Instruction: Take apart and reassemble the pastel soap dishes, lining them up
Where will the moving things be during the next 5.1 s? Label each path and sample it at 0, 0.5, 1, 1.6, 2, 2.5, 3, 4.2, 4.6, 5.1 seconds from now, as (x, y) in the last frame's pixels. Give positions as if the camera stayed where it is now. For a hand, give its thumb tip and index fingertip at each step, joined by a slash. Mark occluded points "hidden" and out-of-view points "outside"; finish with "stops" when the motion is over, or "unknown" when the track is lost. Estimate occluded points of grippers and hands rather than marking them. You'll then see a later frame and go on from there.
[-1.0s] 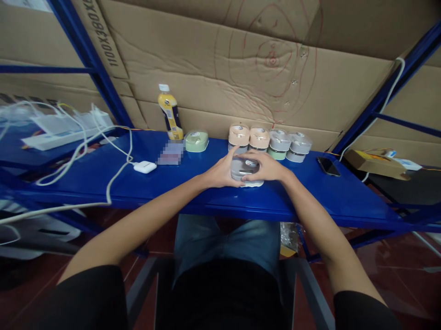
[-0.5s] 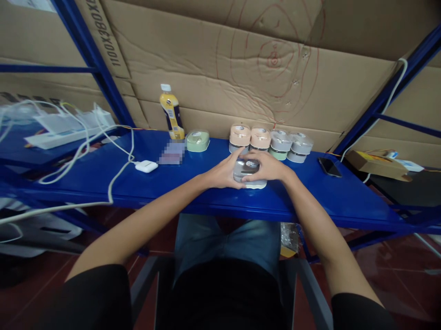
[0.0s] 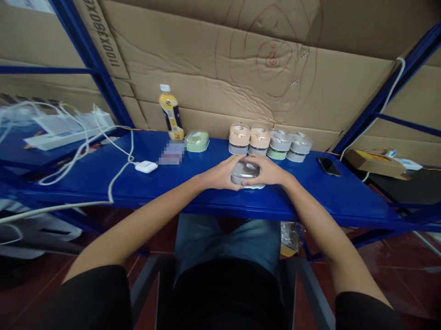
grey soap dish: (245, 172) (220, 160) (224, 145) (220, 143) stops
green soap dish: (197, 141) (197, 141) (197, 141) (202, 137) (198, 119) (248, 168) stops
clear soap dish lid: hidden hidden hidden hidden hidden (247, 166) (250, 158) (273, 158) (249, 163) (247, 166)
left hand: (242, 187)/(249, 157) (223, 170)/(211, 153) (226, 151)/(220, 138) (207, 146)/(197, 135) (209, 128)/(187, 115) (241, 184)/(253, 156) (240, 179)/(244, 153) (240, 176)/(239, 167) (244, 185)/(242, 152) (243, 186)/(244, 157)
right hand: (241, 185)/(236, 162) (254, 153)/(249, 152) (250, 158)/(246, 160) (248, 160)/(246, 161) (249, 157)/(247, 156) (243, 184)/(241, 152) (246, 168)/(249, 151) (269, 170)/(270, 152) (247, 177)/(239, 156) (245, 180)/(240, 158)

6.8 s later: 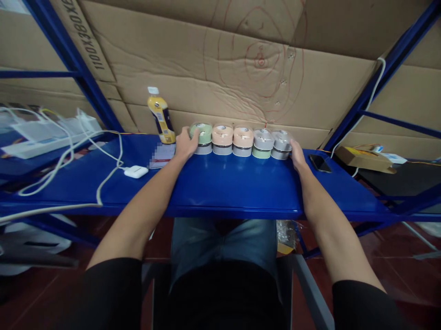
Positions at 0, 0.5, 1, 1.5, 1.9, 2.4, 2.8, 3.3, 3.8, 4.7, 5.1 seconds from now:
grey soap dish: hidden (277, 139) (278, 122) (238, 169) (236, 170) (231, 158) (216, 158) (235, 168) (237, 170) (291, 170) (293, 152)
clear soap dish lid: hidden hidden hidden (239, 166) (246, 157) (267, 161) (265, 164) (258, 153) (239, 167) hidden hidden
left hand: (198, 130)/(192, 130) (191, 132)/(186, 128) (220, 137)/(210, 123) (233, 182)/(234, 155) (235, 182)/(238, 157) (226, 164)/(225, 163) (215, 167)/(210, 163) (234, 181)/(234, 157) (238, 187)/(237, 150) (233, 180)/(234, 161) (232, 179)/(234, 162)

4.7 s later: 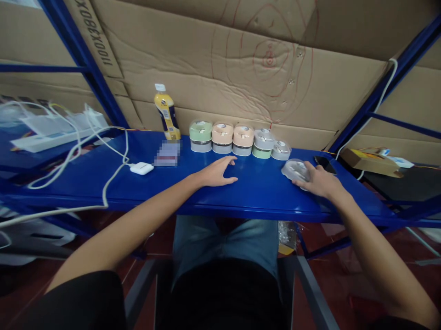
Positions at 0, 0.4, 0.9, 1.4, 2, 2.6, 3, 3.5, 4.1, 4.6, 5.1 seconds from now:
grey soap dish: (296, 171) (298, 153) stops
grey soap dish: (281, 150) (281, 150) (280, 151) (281, 168) (242, 169) (233, 155) (230, 156) (243, 169) (241, 168) (283, 166) (280, 153)
clear soap dish lid: hidden hidden hidden hidden (245, 163) (269, 163) (268, 164) (243, 166) (241, 167) hidden hidden
left hand: (237, 180)/(238, 160) (236, 179)/(238, 161) (236, 179)/(239, 163) (239, 183)/(238, 159) (239, 185)/(240, 153) (228, 163)/(226, 160) (226, 163)/(223, 161) (238, 184)/(235, 152) (238, 184)/(235, 152) (236, 177)/(235, 157) (237, 178)/(236, 158)
right hand: (291, 180)/(303, 163) (289, 155)/(309, 149) (281, 165)/(276, 147) (268, 165)/(282, 160) (242, 175)/(242, 154) (264, 171)/(268, 157) (263, 173)/(267, 159) (241, 180)/(240, 157) (239, 184)/(237, 157) (277, 175)/(296, 163) (284, 160)/(288, 153)

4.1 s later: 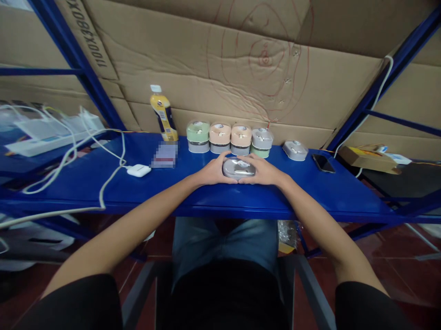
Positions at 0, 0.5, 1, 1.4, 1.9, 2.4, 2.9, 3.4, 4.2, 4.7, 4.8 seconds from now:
grey soap dish: (238, 169) (281, 165) (278, 152) (278, 151) stops
grey soap dish: (262, 138) (262, 138) (262, 138) (260, 138) (266, 127) (237, 168) (239, 170) (223, 159) (239, 169) stops
clear soap dish lid: hidden hidden hidden hidden hidden (237, 166) (260, 154) (261, 163) (242, 165) stops
left hand: (237, 184)/(233, 153) (234, 177)/(233, 157) (235, 178)/(234, 159) (234, 178)/(234, 159) (235, 173)/(233, 154) (234, 182)/(233, 156) (236, 182)/(239, 171) (220, 164)/(215, 163) (237, 185)/(235, 152) stops
right hand: (237, 184)/(235, 157) (275, 174)/(294, 162) (282, 159)/(286, 152) (256, 141)/(270, 134) (267, 133)/(277, 126) (241, 184)/(235, 158) (254, 160)/(256, 151) (260, 175)/(259, 158) (241, 179)/(236, 155) (239, 186)/(232, 158) (244, 186)/(236, 159)

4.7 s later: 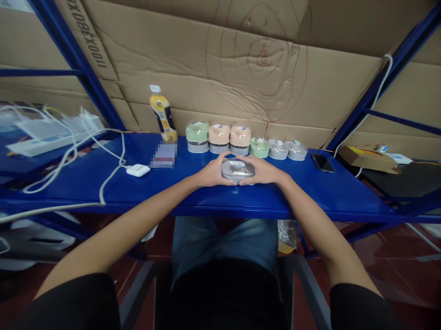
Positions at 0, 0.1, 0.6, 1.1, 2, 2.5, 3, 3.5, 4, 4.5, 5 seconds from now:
grey soap dish: (238, 170) (241, 169) (300, 133) (292, 137) (298, 141) stops
green soap dish: (259, 147) (259, 147) (259, 147) (259, 147) (258, 164) (234, 169) (240, 166) (226, 154) (239, 168) (239, 170) (253, 172)
clear soap dish lid: hidden hidden hidden hidden hidden (236, 165) (264, 158) (263, 162) (242, 163) (241, 166) hidden
left hand: (236, 185)/(233, 153) (234, 184)/(231, 153) (233, 174)/(229, 153) (233, 174)/(230, 153) (234, 176)/(231, 155) (235, 186)/(234, 154) (236, 175)/(236, 170) (224, 162)/(221, 161) (239, 184)/(234, 151) (239, 187)/(236, 148) (233, 175)/(233, 155)
right hand: (238, 185)/(232, 158) (243, 186)/(235, 158) (293, 139)/(311, 131) (282, 136)/(293, 127) (250, 162)/(263, 149) (234, 183)/(232, 158) (262, 167)/(266, 157) (261, 172)/(264, 157) (240, 177)/(236, 156) (238, 179)/(231, 159) (254, 184)/(258, 161)

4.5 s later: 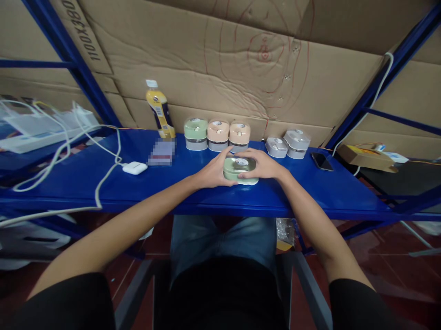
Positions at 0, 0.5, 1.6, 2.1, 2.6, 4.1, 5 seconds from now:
green soap dish: (239, 169) (254, 171) (258, 144) stops
peach soap dish: (240, 133) (240, 133) (236, 132) (236, 160) (235, 166) stops
clear soap dish lid: hidden hidden hidden hidden (236, 162) (263, 149) (241, 163)
left hand: (238, 185)/(236, 146) (232, 173)/(232, 153) (232, 173)/(234, 158) (230, 167)/(225, 142) (235, 183)/(233, 152) (237, 178)/(235, 156) (235, 182)/(236, 147)
right hand: (238, 178)/(231, 157) (253, 183)/(257, 159) (231, 136)/(246, 129) (246, 165)/(238, 150) (233, 178)/(230, 152) (253, 162)/(249, 142) (234, 177)/(228, 155)

